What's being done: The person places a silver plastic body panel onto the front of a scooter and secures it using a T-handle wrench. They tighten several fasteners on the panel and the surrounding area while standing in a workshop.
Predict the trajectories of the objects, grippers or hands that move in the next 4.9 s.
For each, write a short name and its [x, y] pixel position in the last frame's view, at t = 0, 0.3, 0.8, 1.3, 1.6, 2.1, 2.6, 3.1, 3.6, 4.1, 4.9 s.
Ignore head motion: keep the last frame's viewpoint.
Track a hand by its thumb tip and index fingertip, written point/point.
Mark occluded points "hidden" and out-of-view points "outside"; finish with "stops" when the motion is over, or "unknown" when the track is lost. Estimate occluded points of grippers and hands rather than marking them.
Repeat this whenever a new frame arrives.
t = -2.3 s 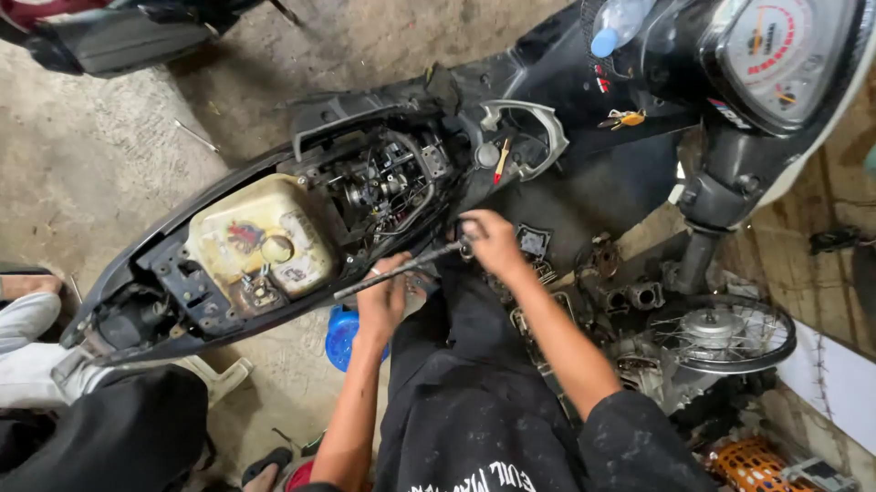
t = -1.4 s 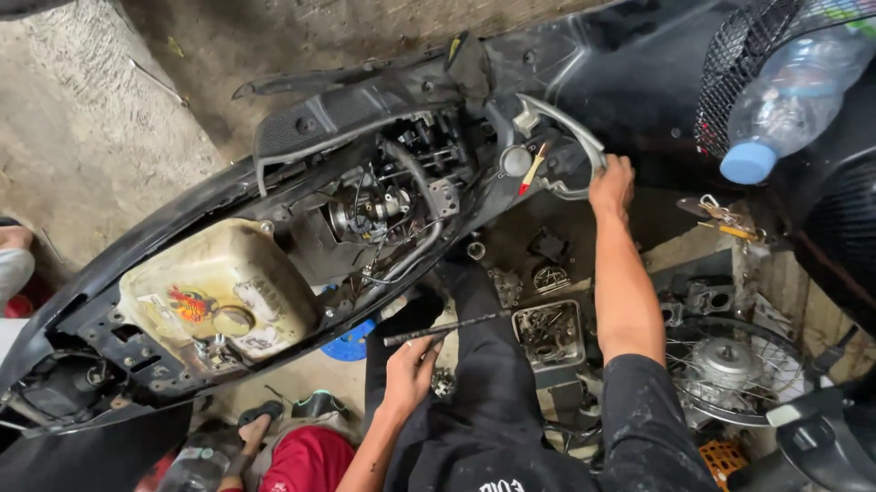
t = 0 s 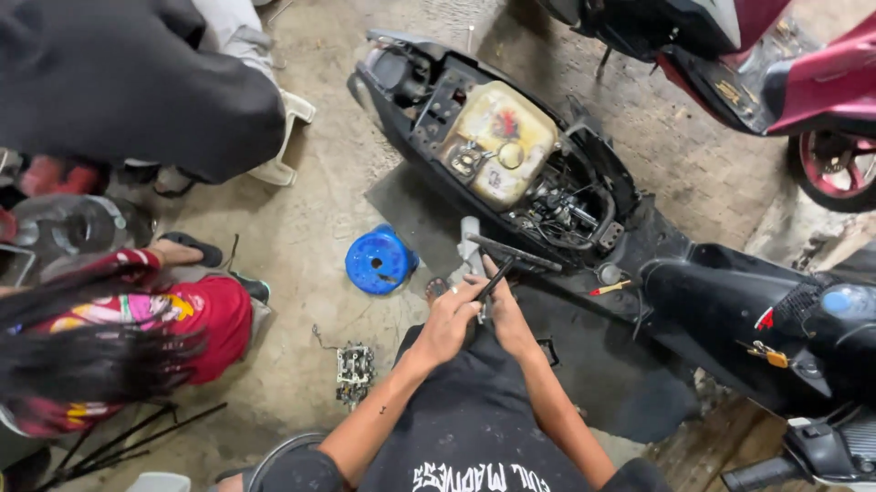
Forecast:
silver U-shaped scooter panel (grab rail): [469, 251] [421, 270] [412, 267] [391, 246] [351, 233] [371, 94] [379, 27] [375, 9] outside [349, 13] [350, 13]
T-handle wrench: [495, 277] [483, 281] [475, 297] [456, 332] [545, 292] [550, 117] [520, 39] [506, 23] [491, 27] [487, 32] [480, 35]
left hand: [482, 296]/[497, 280] [454, 306]/[463, 314] [419, 269]/[443, 278] [400, 259]/[429, 259] [345, 227]/[378, 227] [381, 93]/[402, 123] outside/[409, 44] outside/[401, 35] outside/[387, 35] [377, 4]/[347, 35] [368, 2]/[355, 12]
right hand: [499, 308]/[470, 277] [464, 286]/[438, 287] [447, 297]/[430, 289] [441, 321]/[424, 331] [541, 282]/[515, 301] [541, 126]/[539, 119] [508, 39]/[509, 25] [495, 22]/[495, 42] [480, 29]/[479, 34] [476, 30]/[478, 34] [462, 48]/[481, 33]

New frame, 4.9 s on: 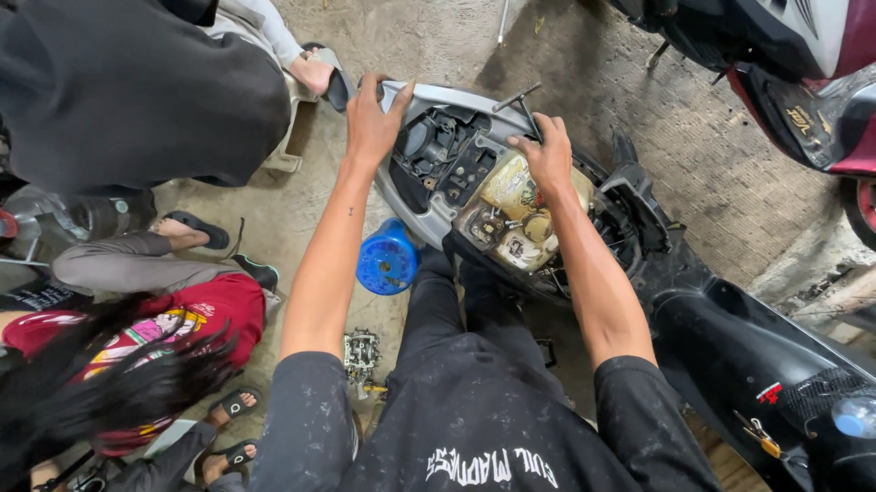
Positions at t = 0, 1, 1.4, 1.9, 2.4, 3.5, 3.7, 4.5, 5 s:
T-handle wrench: [531, 120] [532, 119] [534, 119] [550, 175] [526, 202] [579, 208] [543, 198] [548, 207] [545, 211]
left hand: [411, 85]/[392, 83] [450, 240]/[401, 213] stops
right hand: [508, 134]/[533, 113] [511, 135]/[531, 114] [514, 133]/[535, 109] [544, 178]/[543, 166] [528, 208]/[525, 196] [574, 215]/[576, 208] [542, 206]/[540, 198] [524, 190]/[526, 184] [521, 198]/[524, 185]

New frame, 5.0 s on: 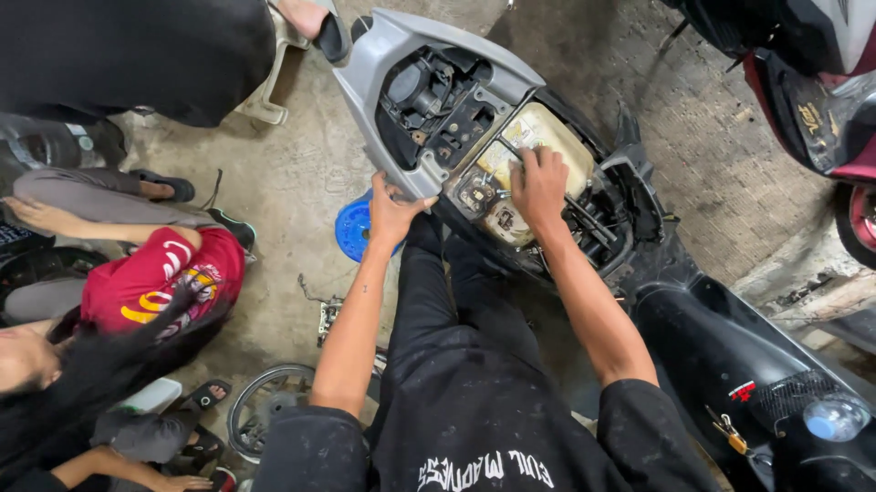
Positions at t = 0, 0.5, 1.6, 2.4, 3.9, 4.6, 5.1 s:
right hand: [515, 164]/[519, 150] [480, 186]/[482, 177] [436, 157]/[433, 152] [426, 163]/[433, 160] [429, 154]/[439, 155] [499, 204]/[501, 186] [497, 200]/[501, 186]

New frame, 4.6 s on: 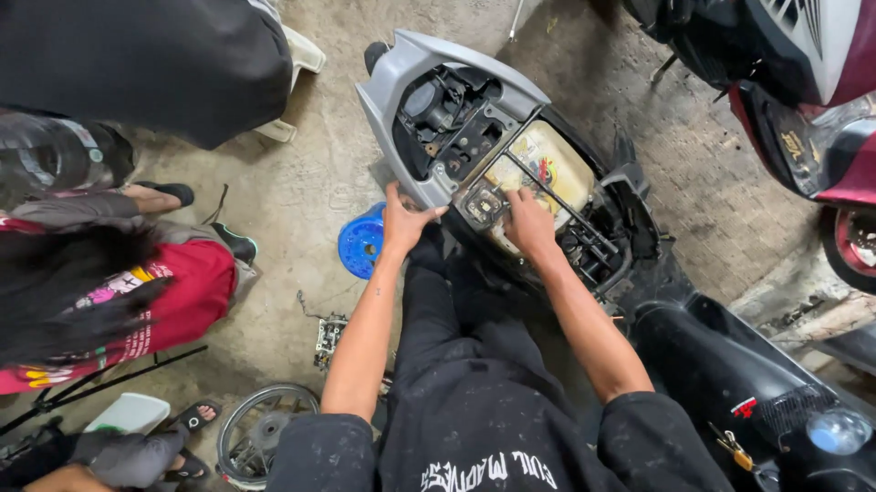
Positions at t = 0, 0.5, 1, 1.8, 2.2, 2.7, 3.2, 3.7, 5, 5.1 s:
right hand: [506, 216]/[507, 200] [504, 213]/[508, 201] [504, 206]/[510, 202] [517, 147]/[518, 144] [514, 130]/[518, 131] [502, 124]/[507, 131] [497, 127]/[508, 132] [503, 122]/[510, 135] [508, 139]/[511, 135] [508, 141]/[512, 137]

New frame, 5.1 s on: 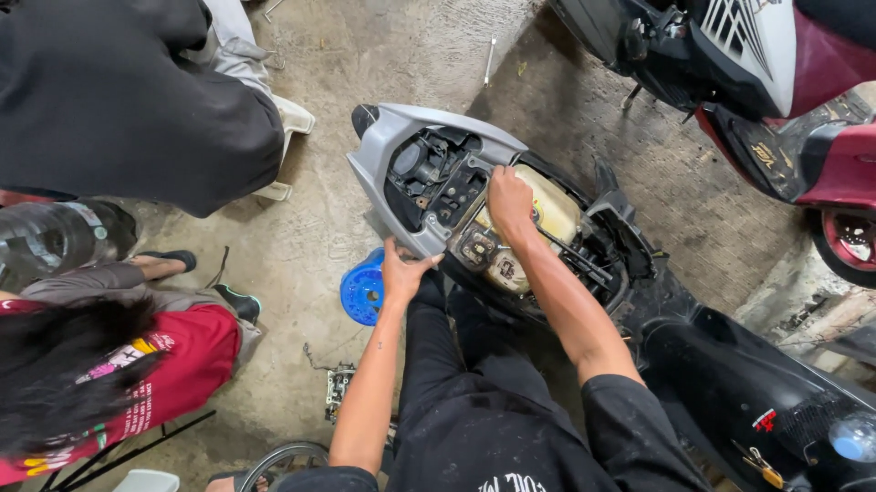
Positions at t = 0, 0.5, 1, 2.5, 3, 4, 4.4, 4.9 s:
right hand: [494, 184]/[497, 180] [492, 177]/[497, 179] [488, 172]/[499, 178] [522, 230]/[523, 223] [503, 253]/[504, 244] [452, 239]/[450, 233] [444, 239]/[452, 237] [441, 237]/[453, 237]

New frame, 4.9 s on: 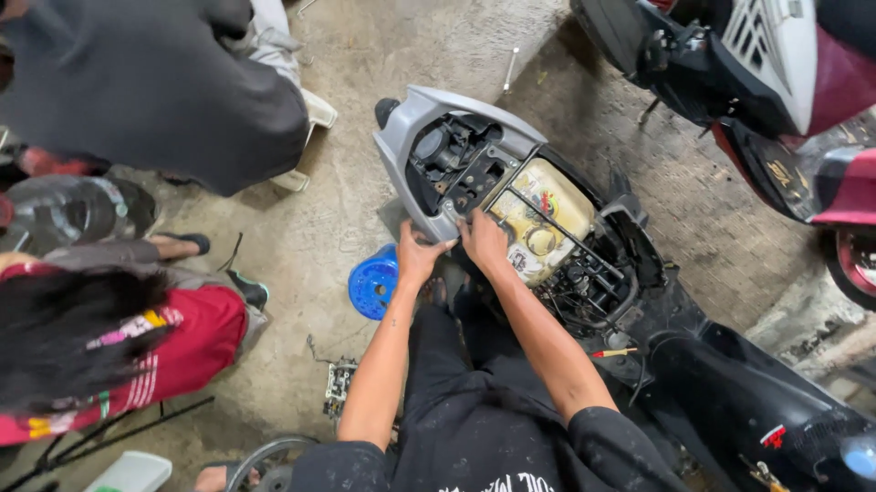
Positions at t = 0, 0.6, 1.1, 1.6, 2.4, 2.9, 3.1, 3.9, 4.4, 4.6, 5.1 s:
right hand: [458, 223]/[469, 224] [460, 219]/[466, 229] [466, 221]/[469, 229] [465, 220]/[472, 224] [461, 221]/[468, 225] [463, 217]/[469, 226] [466, 224]/[471, 225] [463, 223]/[469, 224] [500, 236]/[505, 229] [499, 226]/[501, 214] [493, 214]/[497, 208]

